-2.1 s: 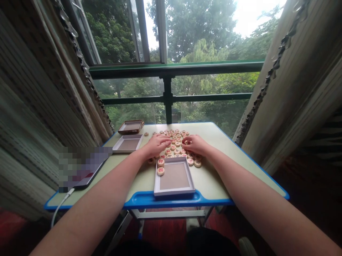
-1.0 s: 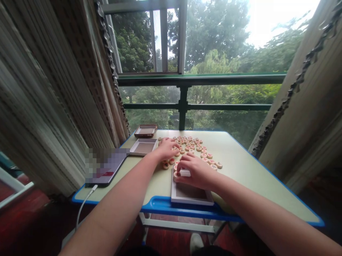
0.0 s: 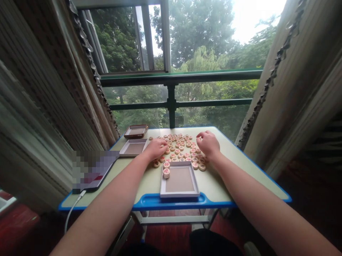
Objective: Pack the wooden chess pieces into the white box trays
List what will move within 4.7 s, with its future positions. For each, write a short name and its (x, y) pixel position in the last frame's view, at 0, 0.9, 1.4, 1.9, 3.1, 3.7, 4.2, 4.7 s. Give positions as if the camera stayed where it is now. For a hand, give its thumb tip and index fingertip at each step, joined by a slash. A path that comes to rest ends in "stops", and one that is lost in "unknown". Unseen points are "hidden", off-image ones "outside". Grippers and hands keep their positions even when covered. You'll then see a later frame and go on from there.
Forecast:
round wooden chess piece with red character: hidden hidden hidden hidden hidden hidden (194, 141) (179, 145)
left hand: (168, 146)/(170, 147) (176, 148)/(177, 152) (175, 148)/(177, 150) (174, 142)/(175, 146) (172, 146)/(171, 148) (173, 147)/(171, 150) (172, 147)/(170, 148) (178, 148)/(178, 146)
right hand: (199, 138)/(196, 139) (194, 144)/(193, 143) (196, 145)/(192, 143) (197, 146)/(194, 146) (192, 144)/(190, 144) (196, 148)/(193, 146) (194, 141)/(194, 140) (181, 146)/(180, 143)

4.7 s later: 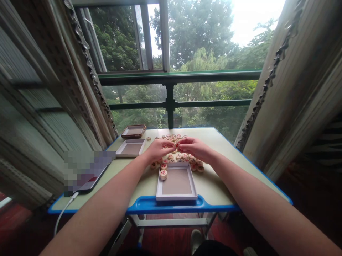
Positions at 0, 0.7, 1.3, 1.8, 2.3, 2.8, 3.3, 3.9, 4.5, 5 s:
white box tray: (176, 181) (176, 181) (176, 181) (183, 173) (183, 172) (183, 172) (183, 172) (183, 172) (183, 171) (181, 175)
round wooden chess piece with red character: (177, 145) (175, 149) (176, 167) (179, 160) (176, 172) (175, 172) (172, 173) (170, 174) (165, 174) (165, 174)
left hand: (176, 149)/(177, 146) (175, 146)/(175, 148) (166, 144)/(162, 151) (164, 148)/(162, 153) (164, 151)/(162, 155) (163, 151)/(161, 154) (163, 150)/(161, 153) (164, 150)/(160, 153) (164, 149)/(160, 153) (166, 152)/(165, 154)
right hand: (180, 146)/(178, 143) (178, 153)/(174, 147) (180, 170)/(179, 166) (181, 162)/(179, 159) (179, 174)/(179, 169) (178, 174)/(177, 170) (177, 175)/(178, 170) (175, 173)/(177, 171) (180, 157)/(179, 155) (179, 159)/(180, 159)

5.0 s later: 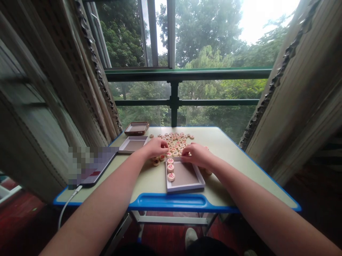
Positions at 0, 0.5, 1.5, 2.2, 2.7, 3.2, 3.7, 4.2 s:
right hand: (182, 157)/(183, 158) (181, 156)/(179, 156) (175, 162)/(172, 160) (175, 162)/(170, 159) (175, 162)/(171, 165) (178, 158)/(173, 157) (168, 167)/(169, 165) (169, 165)/(169, 164)

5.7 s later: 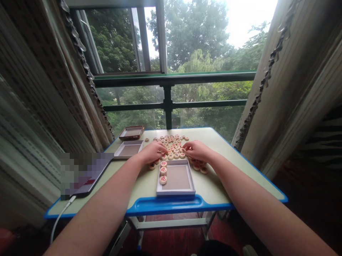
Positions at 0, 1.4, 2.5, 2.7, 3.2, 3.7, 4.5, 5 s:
left hand: (160, 153)/(169, 154) (166, 151)/(169, 152) (173, 148)/(174, 149) (174, 148)/(174, 147) (169, 144)/(168, 146) (164, 147)/(164, 148) (165, 151)/(167, 149) (158, 149)/(164, 150)
right hand: (185, 151)/(183, 150) (189, 148)/(188, 148) (175, 155)/(175, 150) (175, 155)/(174, 149) (183, 145)/(185, 144) (188, 148)/(190, 148) (184, 146)/(182, 144) (185, 147)/(181, 147)

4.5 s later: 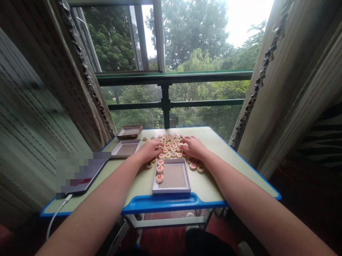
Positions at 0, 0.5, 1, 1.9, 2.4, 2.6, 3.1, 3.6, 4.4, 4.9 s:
left hand: (162, 150)/(165, 148) (156, 149)/(162, 149) (161, 150)/(167, 151) (157, 149)/(162, 152) (157, 149)/(161, 152) (158, 148)/(162, 151) (162, 151)/(163, 152) (162, 147)/(157, 154) stops
right hand: (182, 145)/(180, 144) (182, 146)/(179, 146) (191, 153)/(188, 147) (189, 150)/(188, 150) (189, 152)/(190, 150) (189, 151)/(191, 150) (186, 140)/(190, 142) (166, 162)/(169, 159) (167, 161)/(172, 157) (191, 147)/(193, 149)

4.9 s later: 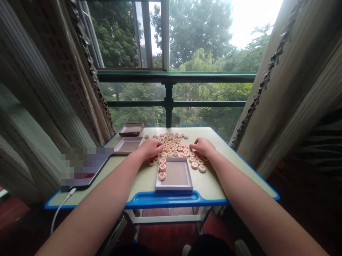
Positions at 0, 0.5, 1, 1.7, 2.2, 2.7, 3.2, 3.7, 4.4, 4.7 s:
round wooden chess piece with red character: (192, 154) (192, 154) (192, 154) (192, 154) (190, 152) (164, 168) (164, 171) stops
left hand: (163, 146)/(160, 152) (163, 145)/(159, 151) (163, 145)/(159, 151) (162, 145)/(159, 151) (163, 145)/(160, 151) (163, 144)/(159, 150) (163, 144)/(159, 150) (163, 144)/(159, 150) (162, 141)/(161, 137) (162, 139)/(162, 137)
right hand: (193, 146)/(195, 148) (194, 149)/(202, 153) (194, 150)/(200, 153) (192, 151)/(191, 148) (190, 154)/(189, 152) (167, 170)/(166, 166) (164, 175)/(163, 171) (177, 146)/(178, 149) (197, 147)/(202, 148) (193, 148)/(202, 151)

